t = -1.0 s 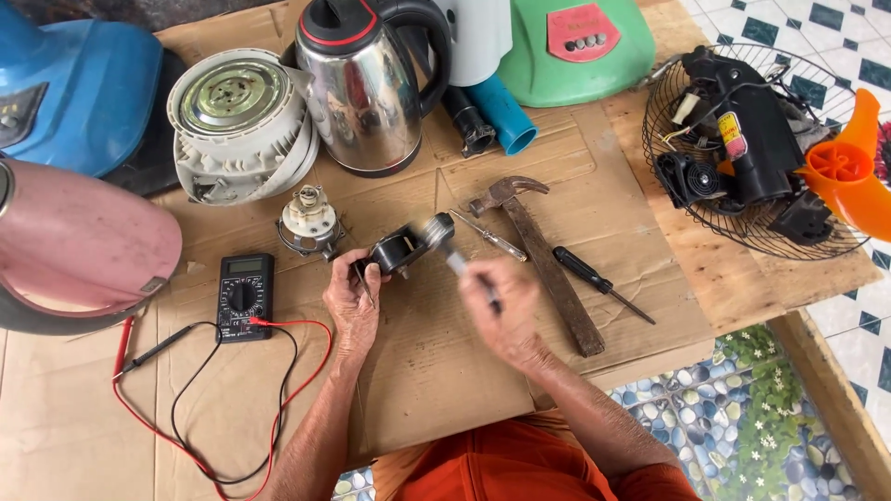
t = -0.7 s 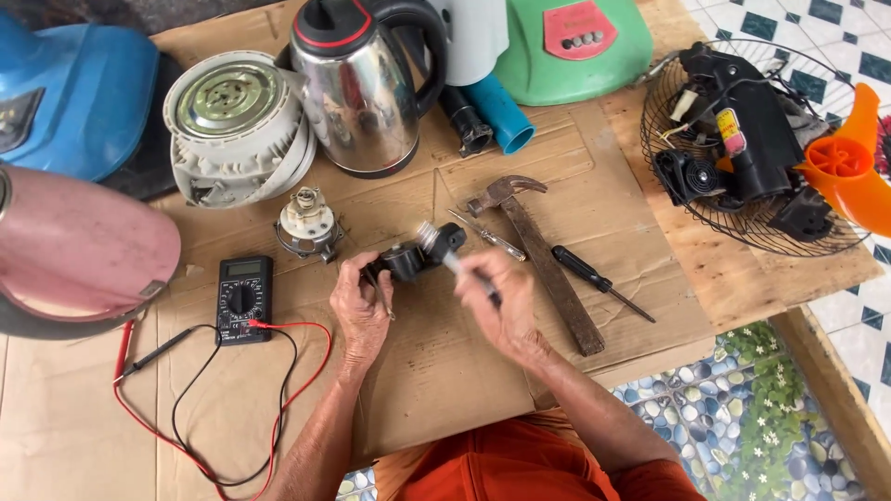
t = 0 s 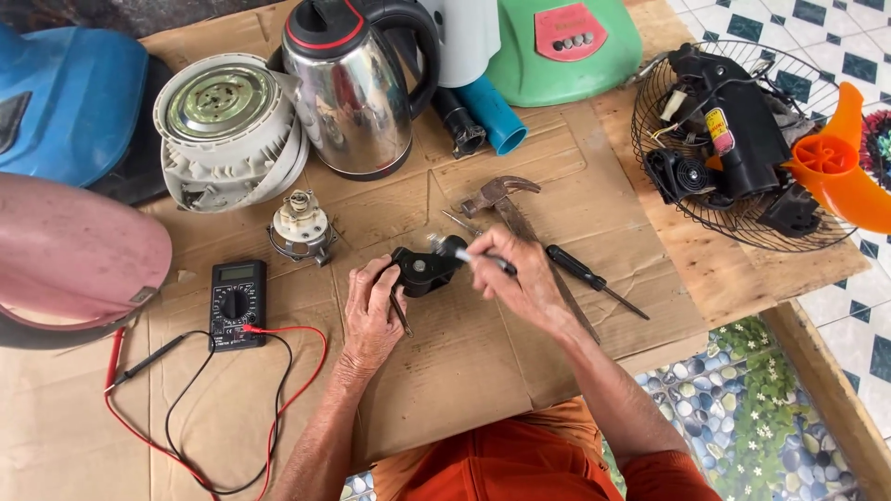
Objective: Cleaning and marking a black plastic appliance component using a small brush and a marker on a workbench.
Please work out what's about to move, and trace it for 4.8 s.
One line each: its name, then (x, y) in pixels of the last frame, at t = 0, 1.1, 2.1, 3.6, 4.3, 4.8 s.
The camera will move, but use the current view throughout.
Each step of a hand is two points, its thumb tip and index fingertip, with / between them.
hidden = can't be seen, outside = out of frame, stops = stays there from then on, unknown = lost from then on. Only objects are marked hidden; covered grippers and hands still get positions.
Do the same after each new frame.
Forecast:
black plastic elbow joint: (425, 267) (379, 247) (401, 250) (389, 249) (459, 293) (478, 321)
small paintbrush: (466, 255) (459, 286) (706, 232) (570, 209) (617, 237) (617, 237)
left hand: (396, 283)/(398, 266) (359, 270)/(376, 271) (366, 273)/(390, 284) (360, 277)/(377, 274) (417, 304)/(424, 324) (408, 300)/(431, 337)
right hand: (480, 254)/(477, 246) (458, 351)/(449, 346) (740, 260)/(734, 257) (598, 240)/(591, 228) (537, 333)/(546, 265) (510, 336)/(483, 310)

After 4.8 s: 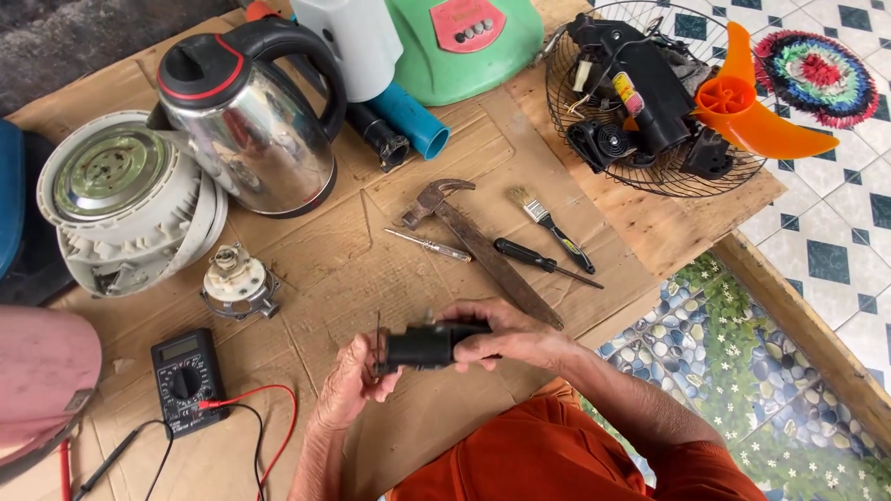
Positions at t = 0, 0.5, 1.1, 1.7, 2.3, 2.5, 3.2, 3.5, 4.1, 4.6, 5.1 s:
black plastic elbow joint: (432, 345) (745, 71) (698, 46) (681, 71) stops
black plastic part with spiral disc: (601, 145) (601, 145) (601, 145) (591, 142) (615, 126) (472, 252) (340, 306) (350, 313) (351, 314) (358, 314) (359, 314)
black-handled screwdriver: (543, 262) (543, 262) (543, 262) (543, 262) (543, 262) (543, 262) (543, 262) (535, 262) (490, 249) (529, 265) (576, 225)
rusty claw hammer: (480, 250) (480, 250) (480, 250) (480, 250) (480, 250) (480, 250) (480, 250) (480, 250) (470, 243) (517, 245) (537, 248)
left hand: (362, 336)/(396, 364) (353, 346)/(356, 333) (387, 399)/(385, 409) (409, 389)/(406, 367) (411, 381)/(389, 349) (430, 373)/(377, 295) (297, 306)/(360, 297) (306, 311)/(370, 306) (310, 308)/(379, 305) (313, 310)/(379, 300) (317, 308)/(381, 304)
right hand: (468, 349)/(438, 328) (749, 99)/(760, 58) (698, 94)/(708, 63) (584, 152)/(598, 113) (600, 115)/(581, 99) (460, 242)/(429, 231) (549, 270)/(554, 252) (546, 276)/(558, 265) (490, 272)/(504, 251) (527, 279)/(554, 263) (575, 239)/(591, 229)

